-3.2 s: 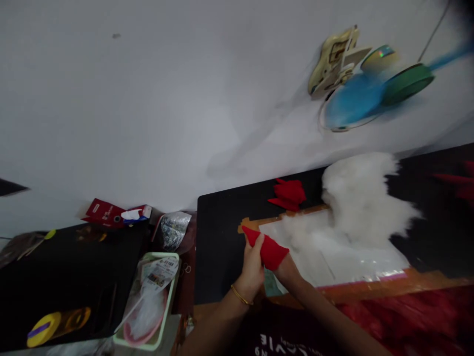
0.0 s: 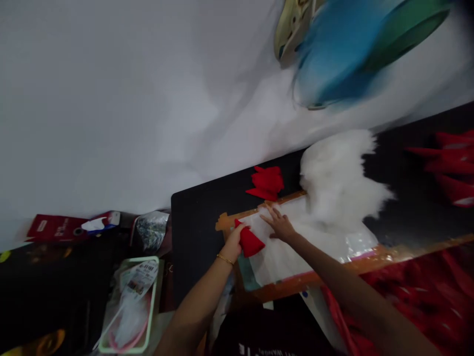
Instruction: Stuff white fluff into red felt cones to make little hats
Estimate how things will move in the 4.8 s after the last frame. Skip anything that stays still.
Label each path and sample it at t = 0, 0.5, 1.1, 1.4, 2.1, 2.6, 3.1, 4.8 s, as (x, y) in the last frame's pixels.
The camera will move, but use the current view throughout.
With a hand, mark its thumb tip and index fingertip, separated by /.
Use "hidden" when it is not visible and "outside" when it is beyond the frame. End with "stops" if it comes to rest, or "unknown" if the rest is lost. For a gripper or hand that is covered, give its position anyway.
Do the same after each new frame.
red felt cone: (250, 240) (252, 229) (249, 228) (249, 234) (246, 238) (240, 236) (244, 243) (245, 238)
tuft of white fluff: (270, 213) (286, 238) (261, 243) (261, 247) (255, 255) (257, 251) hidden hidden
left hand: (247, 223)/(246, 225) (244, 215)/(245, 219) (252, 221)/(252, 221) (253, 228)/(251, 224) (248, 233)/(254, 230) (248, 237)/(244, 228) (259, 248)/(242, 226) (246, 232)/(248, 230)
right hand: (274, 236)/(261, 218) (281, 233)/(274, 234) (261, 243)/(262, 228) (268, 246)/(264, 241) (255, 238)/(255, 229) (259, 257)/(257, 249) (265, 246)/(249, 249) unknown

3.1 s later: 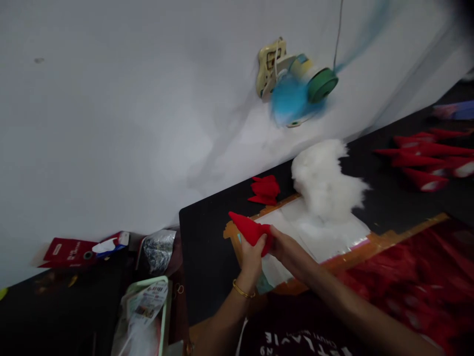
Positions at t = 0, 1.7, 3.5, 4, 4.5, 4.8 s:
left hand: (265, 233)/(249, 221) (253, 223)/(254, 223) (247, 225)/(252, 225) (255, 228)/(256, 227) (262, 235)/(258, 230) (271, 241)/(261, 230)

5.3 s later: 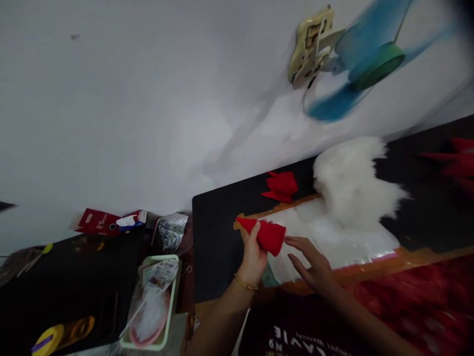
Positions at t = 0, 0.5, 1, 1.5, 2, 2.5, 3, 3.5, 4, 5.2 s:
red felt cone: (265, 234) (275, 235) (269, 231) (274, 234) (277, 237) (278, 239) (277, 240) (279, 236) (270, 238) (274, 240)
left hand: (260, 221)/(260, 220) (283, 231)/(272, 221) (274, 229)/(269, 221) (281, 232)/(274, 220) (273, 225)/(269, 219) (274, 226)/(272, 220) (277, 230)/(278, 225) (276, 227)/(273, 220) unknown
right hand: (287, 255)/(281, 243) (279, 251)/(272, 244) (283, 251)/(273, 243) (281, 234)/(274, 236) (284, 249)/(280, 239) (279, 256)/(277, 237) (277, 254)/(274, 253) (287, 240)/(282, 237) (285, 247)/(282, 245) (289, 252)/(285, 233)

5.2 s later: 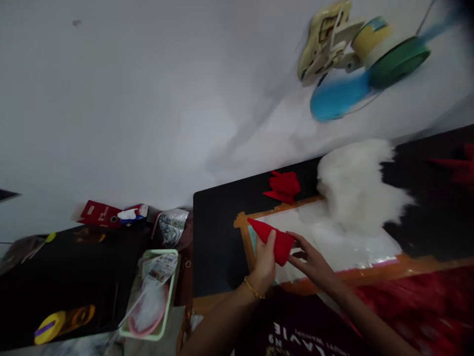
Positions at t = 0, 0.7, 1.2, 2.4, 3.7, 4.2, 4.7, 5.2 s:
red felt cone: (274, 240) (276, 243) (277, 241) (276, 234) (270, 238) (287, 236) (291, 231) (301, 236)
left hand: (274, 231)/(268, 227) (270, 224)/(266, 221) (273, 223)/(271, 224) (281, 226)/(273, 222) (276, 231)/(270, 229) (299, 232)/(291, 228) (280, 215)/(284, 217) (312, 227)/(301, 221)
right hand: (289, 253)/(285, 234) (285, 249)/(283, 235) (287, 240)/(288, 241) (289, 236)/(287, 228) (292, 263)/(283, 256) (303, 234)/(297, 236) (314, 239)/(311, 229) (304, 267)/(298, 258)

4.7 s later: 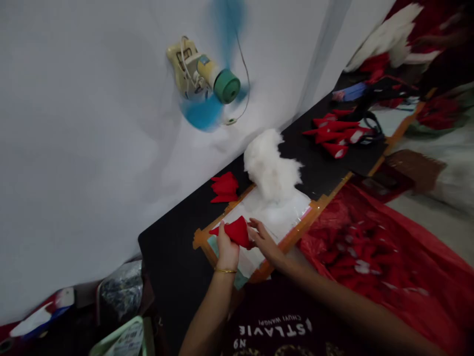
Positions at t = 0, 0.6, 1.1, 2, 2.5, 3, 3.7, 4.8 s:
red felt cone: (236, 231) (243, 231) (243, 235) (240, 233) (272, 238) hidden hidden hidden
red felt cone: hidden hidden hidden hidden hidden hidden (221, 190) (230, 221)
left hand: (224, 221)/(228, 221) (245, 221)/(240, 218) (247, 227)/(242, 227) (232, 223)/(232, 224) (258, 225)/(259, 223) (231, 237)/(228, 237) (222, 191)/(224, 191) unknown
right hand: (249, 230)/(249, 221) (254, 257)/(250, 252) (249, 256)/(244, 252) (247, 229)/(247, 228) (286, 237)/(286, 241) (350, 234)/(348, 233) (277, 198)/(265, 188) (267, 195)/(254, 195)

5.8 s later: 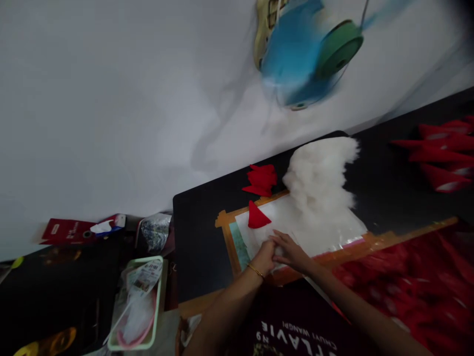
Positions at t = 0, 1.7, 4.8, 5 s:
red felt cone: (257, 217) (269, 225) (270, 223) (274, 230)
right hand: (274, 253)/(268, 236) (273, 228)/(275, 231) (271, 238)/(265, 230) (268, 244)/(263, 234)

